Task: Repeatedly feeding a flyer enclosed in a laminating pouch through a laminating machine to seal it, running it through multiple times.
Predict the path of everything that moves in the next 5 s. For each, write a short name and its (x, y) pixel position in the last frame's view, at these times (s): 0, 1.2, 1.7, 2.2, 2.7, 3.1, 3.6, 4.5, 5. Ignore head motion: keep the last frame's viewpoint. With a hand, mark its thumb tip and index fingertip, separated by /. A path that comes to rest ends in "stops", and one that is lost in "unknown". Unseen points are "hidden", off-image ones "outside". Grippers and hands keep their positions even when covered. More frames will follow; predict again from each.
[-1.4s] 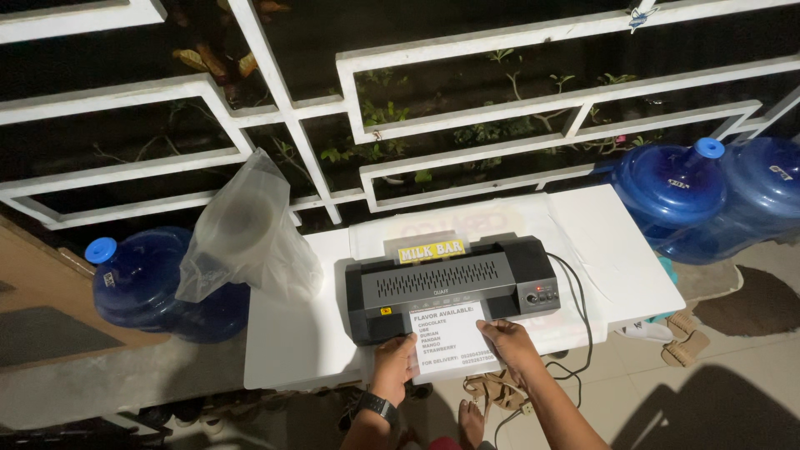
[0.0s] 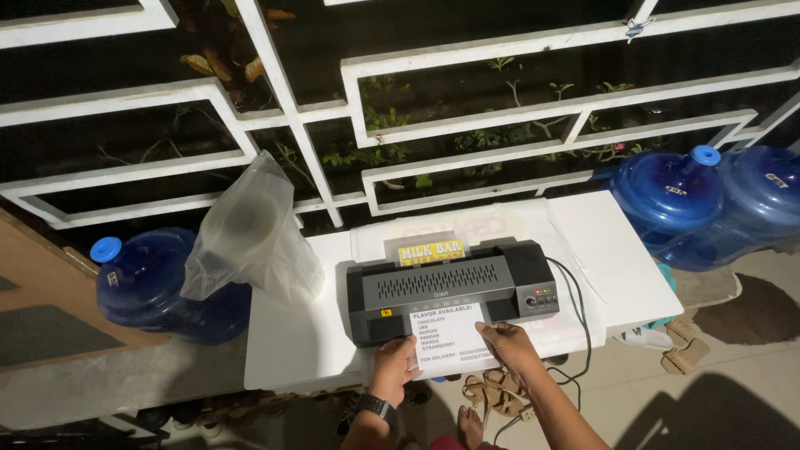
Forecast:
right hand: (475, 324)/(479, 334) (478, 324)/(478, 332) (479, 326)/(478, 333) (480, 328)/(482, 337) (479, 327)/(479, 334) (479, 326)/(479, 333) (480, 324)/(480, 332) (481, 323)/(481, 332) (477, 248)/(484, 253)

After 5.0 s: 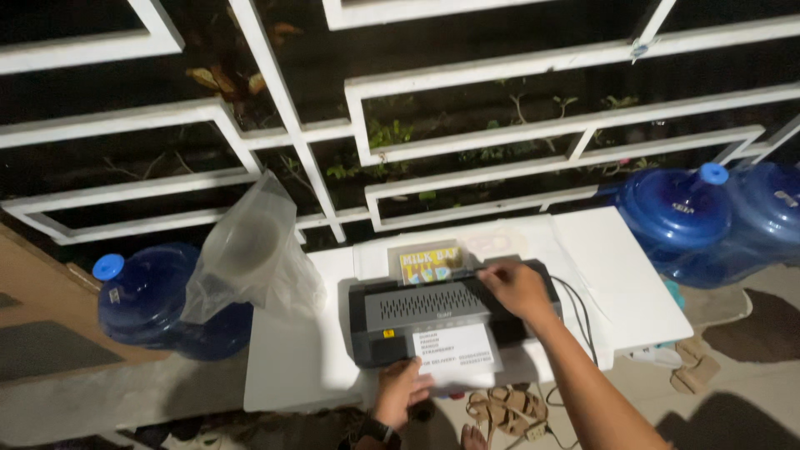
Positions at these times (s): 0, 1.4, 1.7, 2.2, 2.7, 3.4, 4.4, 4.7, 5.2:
Milk Bar flyer in laminating pouch: (452, 346) (430, 270) stops
right hand: (480, 272)/(487, 277) (446, 246)/(446, 239) stops

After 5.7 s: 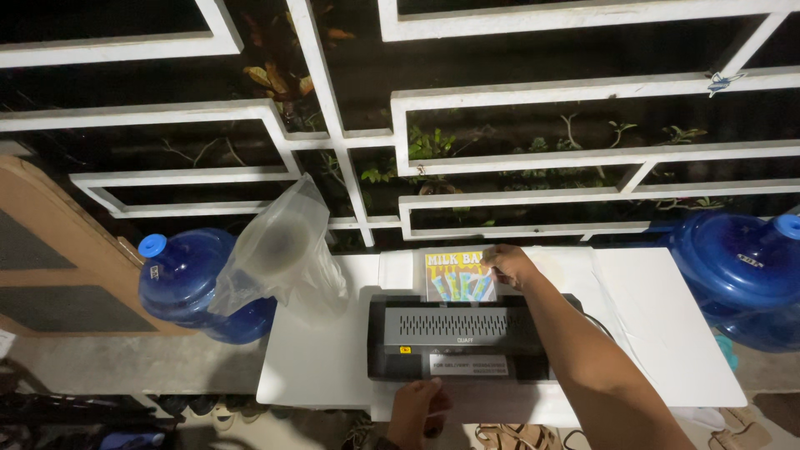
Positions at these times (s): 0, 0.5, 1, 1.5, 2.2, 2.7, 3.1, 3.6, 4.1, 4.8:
left hand: (438, 375)/(445, 388) (439, 374)/(438, 388) (481, 399)/(480, 392) (496, 414)/(494, 373) (491, 415)/(491, 378) (488, 415)/(486, 380) (487, 415)/(485, 378) (484, 414)/(483, 371) (483, 411)/(481, 370) (480, 411)/(477, 371)

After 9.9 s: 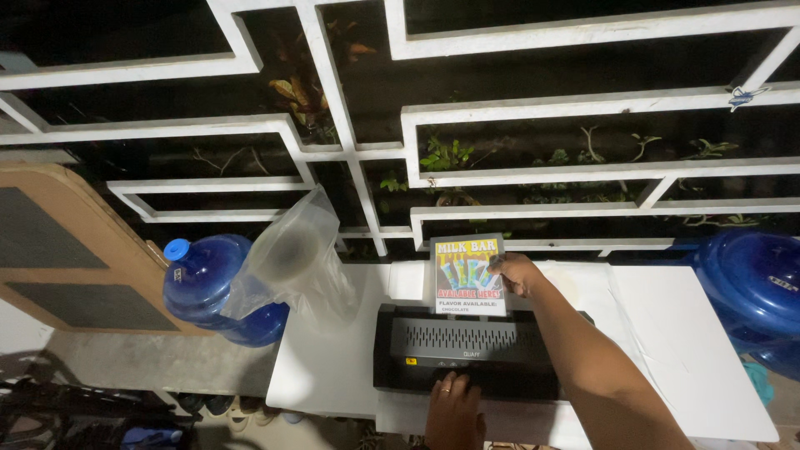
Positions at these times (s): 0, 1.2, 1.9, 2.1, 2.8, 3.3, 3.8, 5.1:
Milk Bar flyer in laminating pouch: (469, 280) (473, 278) (499, 263) (505, 259) (536, 294) (483, 363) (474, 370) (467, 378)
left hand: (481, 422)/(478, 393) (469, 375)/(468, 363) (467, 301)/(455, 291) (463, 274)/(436, 277) (470, 305)/(464, 304) (424, 369)/(420, 373) (411, 374)/(414, 373) (410, 387)/(408, 382)
right hand: (487, 270)/(488, 263) (491, 264)/(493, 256) (530, 257)/(540, 256) (541, 254)/(548, 264) (570, 315)/(583, 316) (555, 399)/(561, 406) (548, 408)/(547, 408) (537, 406)/(542, 408)

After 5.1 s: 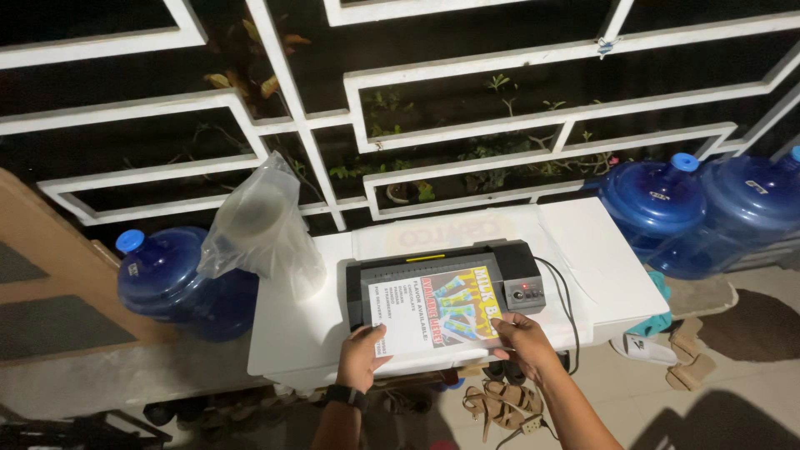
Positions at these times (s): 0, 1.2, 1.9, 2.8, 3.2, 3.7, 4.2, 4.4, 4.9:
Milk Bar flyer in laminating pouch: (432, 310) (439, 317) (434, 317) (438, 355) (443, 350) (441, 347) stops
left hand: (383, 326)/(381, 326) (373, 326)/(378, 324) (375, 338)/(377, 332) (373, 356)/(374, 350) (376, 351)/(377, 348) (383, 354)/(382, 353) (382, 350)/(382, 351) (381, 349)/(382, 351) (376, 345)/(381, 348)
right hand: (493, 320)/(497, 322) (510, 320)/(505, 324) (495, 323)/(490, 317) (498, 362)/(493, 354) (504, 348)/(504, 340) (503, 348)/(502, 340) (500, 343)/(510, 321) stops

